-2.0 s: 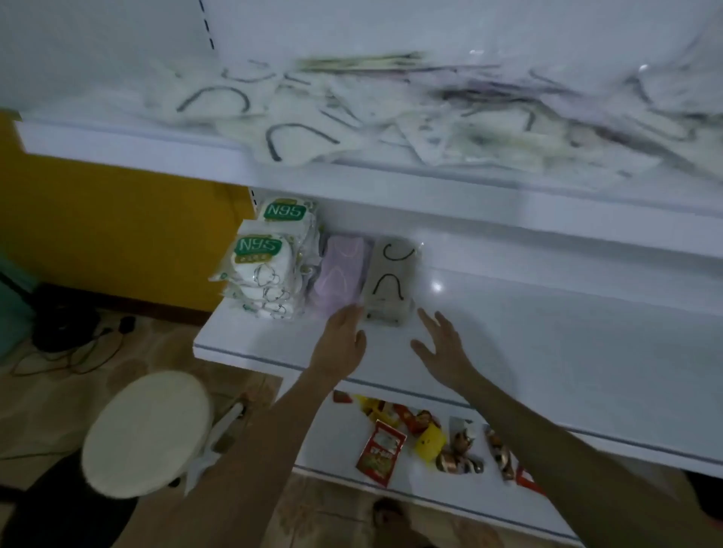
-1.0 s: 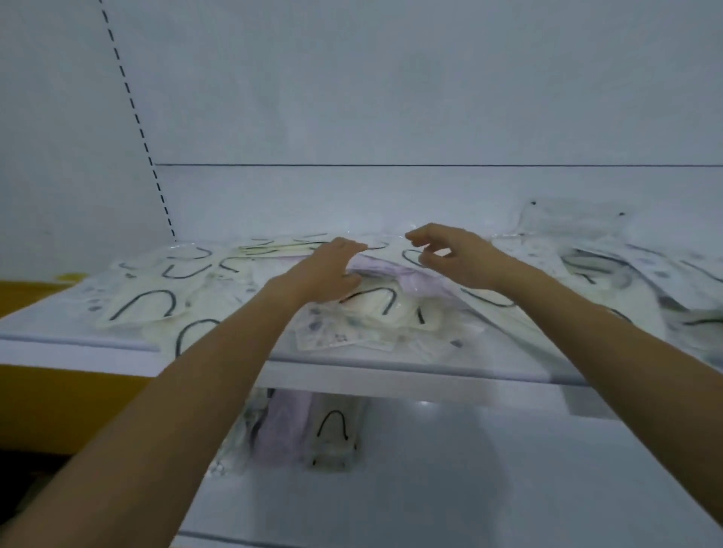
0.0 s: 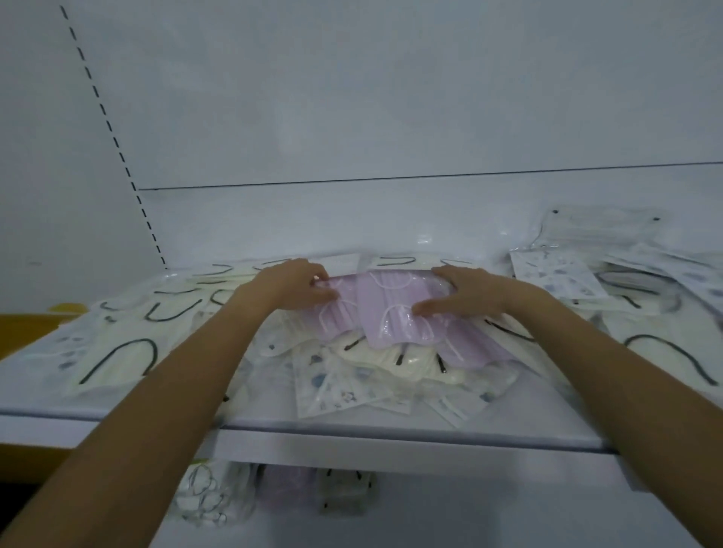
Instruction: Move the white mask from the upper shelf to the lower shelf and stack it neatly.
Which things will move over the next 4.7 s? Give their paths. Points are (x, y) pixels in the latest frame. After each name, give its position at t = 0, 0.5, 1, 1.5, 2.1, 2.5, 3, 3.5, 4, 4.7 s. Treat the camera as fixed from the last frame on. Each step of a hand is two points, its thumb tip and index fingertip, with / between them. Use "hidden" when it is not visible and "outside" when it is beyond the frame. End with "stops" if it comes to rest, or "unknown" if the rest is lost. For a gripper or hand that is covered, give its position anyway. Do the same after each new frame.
bunch of purple packaged masks: (392, 307) (411, 303) (384, 245) (352, 226) (289, 166) (319, 176) (237, 206) (187, 247) (163, 260) (274, 308)
purple packaged mask: hidden (342, 325) (342, 325) (342, 325) (364, 304) (405, 174) hidden hidden hidden hidden
purple packaged mask: hidden hidden hidden hidden hidden (319, 288) (319, 288) (319, 312) (356, 293) hidden
left hand: (339, 291)/(328, 278) (357, 294)/(357, 281) (360, 246)/(357, 229) (332, 242)/(315, 201) (255, 188)/(264, 152) (291, 181)/(295, 148) (217, 218)/(193, 177) (164, 258)/(149, 229) (138, 270)/(134, 242) (234, 355)/(174, 265)
right hand: (409, 308)/(424, 270) (408, 280)/(403, 234) (391, 217)/(408, 167) (387, 238)/(401, 204) (395, 291)/(394, 250) (462, 178)/(459, 121) (332, 242)/(330, 220) (334, 314)/(329, 281) (364, 279)/(328, 258) (270, 362)/(312, 267)

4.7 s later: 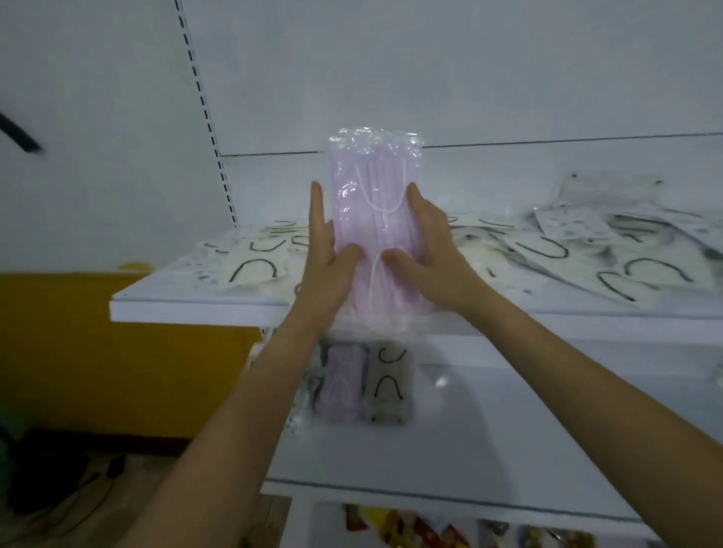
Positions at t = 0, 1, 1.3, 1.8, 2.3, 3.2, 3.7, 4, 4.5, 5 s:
bunch of purple packaged masks: (376, 223) (385, 442) (348, 362) (345, 370) (347, 375) (358, 377) stops
bunch of grey-white packaged masks: hidden hidden hidden hidden hidden hidden (455, 230) (468, 233) (460, 225) (438, 186)
left hand: (357, 248)/(319, 185) (363, 489)/(355, 458) (332, 385)/(331, 365) (337, 375)/(333, 364) (360, 417)/(357, 402) (459, 253)/(460, 237) (451, 253)/(434, 263) (448, 244)/(457, 248) (389, 239)/(382, 245) (417, 189)/(393, 171)
right hand: (384, 250)/(411, 188) (406, 490)/(405, 452) (399, 433)/(398, 410) (425, 426)/(426, 405) (410, 472)/(407, 437) (568, 256)/(556, 231) (489, 220)/(479, 207) (445, 240)/(450, 219) (485, 218)/(472, 199) (461, 188)/(459, 169)

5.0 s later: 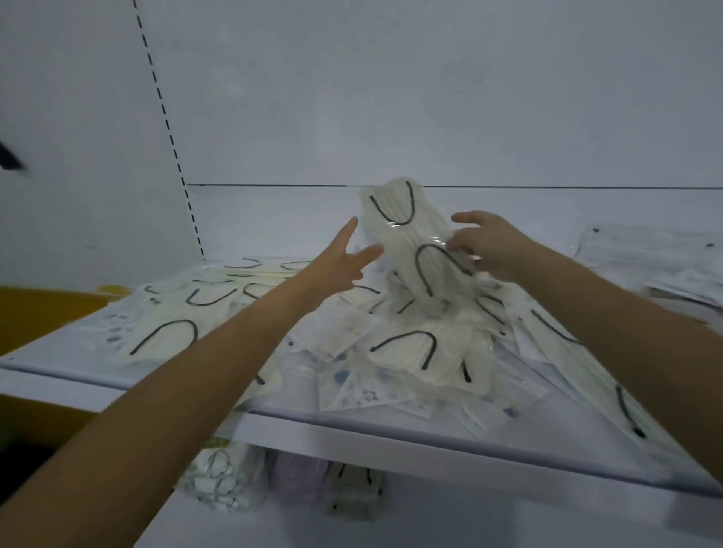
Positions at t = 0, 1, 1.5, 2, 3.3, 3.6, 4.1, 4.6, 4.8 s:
bunch of grey-white packaged masks: (416, 241) (318, 273) (335, 278) (328, 281) (318, 258) (300, 253) (261, 235) (177, 237) (184, 224)
grey-white packaged mask: hidden hidden hidden hidden (403, 291) (429, 251) hidden hidden hidden
white mask with black loops: hidden hidden hidden hidden hidden hidden hidden (401, 258) (425, 267)
left hand: (382, 247)/(362, 220) (313, 279)/(313, 242) (331, 284)/(330, 249) (322, 285)/(323, 251) (300, 257)/(274, 205) (283, 248)/(278, 220) (252, 238)/(236, 212) (170, 238)/(142, 207) (178, 224)/(160, 195)
right hand: (445, 245)/(447, 219) (486, 284)/(487, 278) (434, 304)/(403, 287) (502, 281)/(507, 267) (415, 299)/(437, 272) (455, 234)/(453, 195) (368, 257)/(388, 228) (443, 226)/(450, 204) (467, 246)/(483, 225)

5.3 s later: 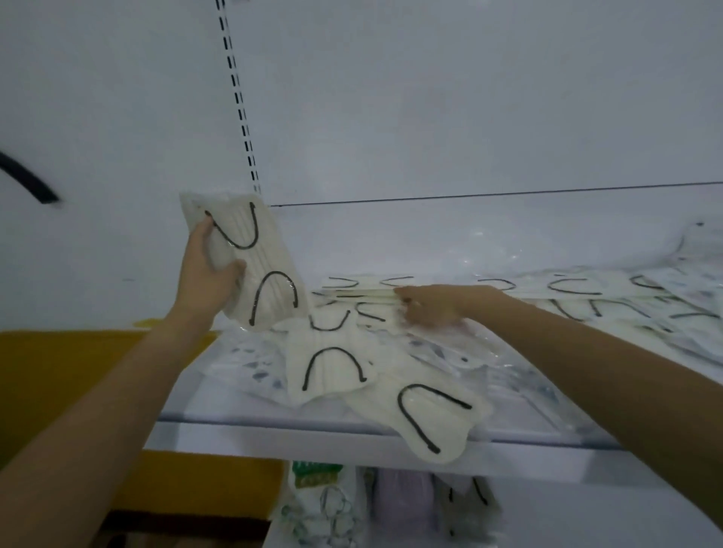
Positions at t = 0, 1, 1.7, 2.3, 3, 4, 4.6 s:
bunch of grey-white packaged masks: (249, 260) outside outside outside outside outside outside
left hand: (242, 260)/(215, 215) outside outside outside outside outside outside
right hand: (403, 307)/(394, 285) outside outside outside outside outside outside

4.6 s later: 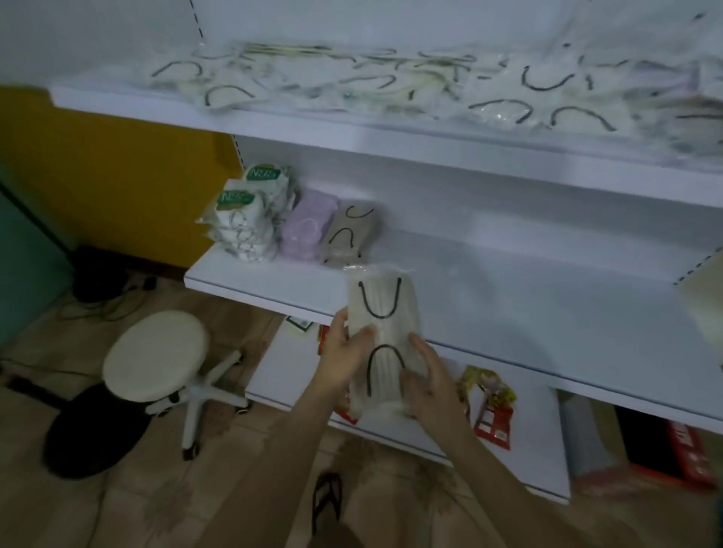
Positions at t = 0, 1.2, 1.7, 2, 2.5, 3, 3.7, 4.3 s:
bunch of grey-white packaged masks: (383, 337) (342, 220) (328, 223) (328, 223) (328, 223) (328, 223) (328, 223) hidden
bunch of white masks with black loops: hidden hidden (185, 60) (185, 60) (185, 60) (215, 73) (231, 49) (176, 16)
white mask with black loops: hidden hidden hidden hidden hidden hidden (256, 48) outside
left hand: (371, 326)/(364, 310) (335, 224)/(336, 228) (326, 265)/(335, 248) (302, 259)/(311, 242) (138, 88)/(158, 67) (192, 55)/(192, 35) (196, 13)/outside outside
right hand: (401, 368)/(407, 334) (354, 241)/(362, 231) (339, 308)/(351, 285) (321, 293)/(324, 264) (196, 101)/(178, 65) (221, 26)/(234, 19) (225, 0)/outside outside

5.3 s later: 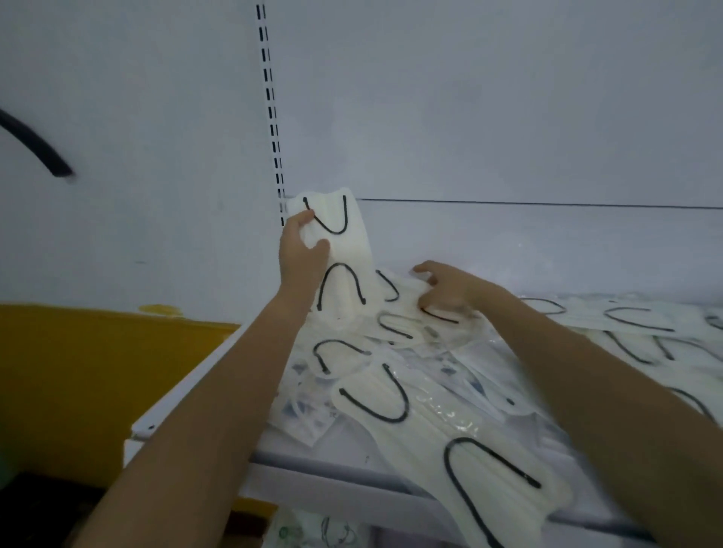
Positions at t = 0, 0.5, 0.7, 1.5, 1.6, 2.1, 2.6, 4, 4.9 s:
bunch of white masks with black loops: (336, 255) (325, 255) (350, 258) (327, 261) (326, 261) (314, 255) (328, 260) (302, 249) (309, 208)
white mask with black loops: (420, 301) (423, 231) (364, 250) hidden hidden hidden hidden hidden hidden
white mask with black loops: hidden (424, 299) (426, 300) (434, 304) (432, 300) (437, 265) (330, 260) hidden hidden
white mask with black loops: hidden hidden hidden hidden hidden (428, 306) (428, 306) (302, 249) hidden
white mask with black loops: (378, 323) (378, 323) (378, 323) (378, 323) (378, 323) (378, 323) (378, 323) (381, 316) (304, 209)
left hand: (322, 243)/(313, 212) (314, 225)/(301, 209) (345, 242)/(322, 218) (303, 256)/(301, 223) (302, 258)/(299, 225) (292, 252)/(286, 220) (320, 259)/(292, 215) (286, 242)/(238, 195) (290, 195)/(265, 165)
right hand: (418, 304)/(412, 268) (432, 239)/(438, 216) (385, 252)/(396, 225) (427, 307)/(423, 278) (430, 306)/(423, 275) (439, 269)/(448, 233) (411, 259)/(413, 239) (381, 322)/(380, 281) (402, 200)/(413, 173)

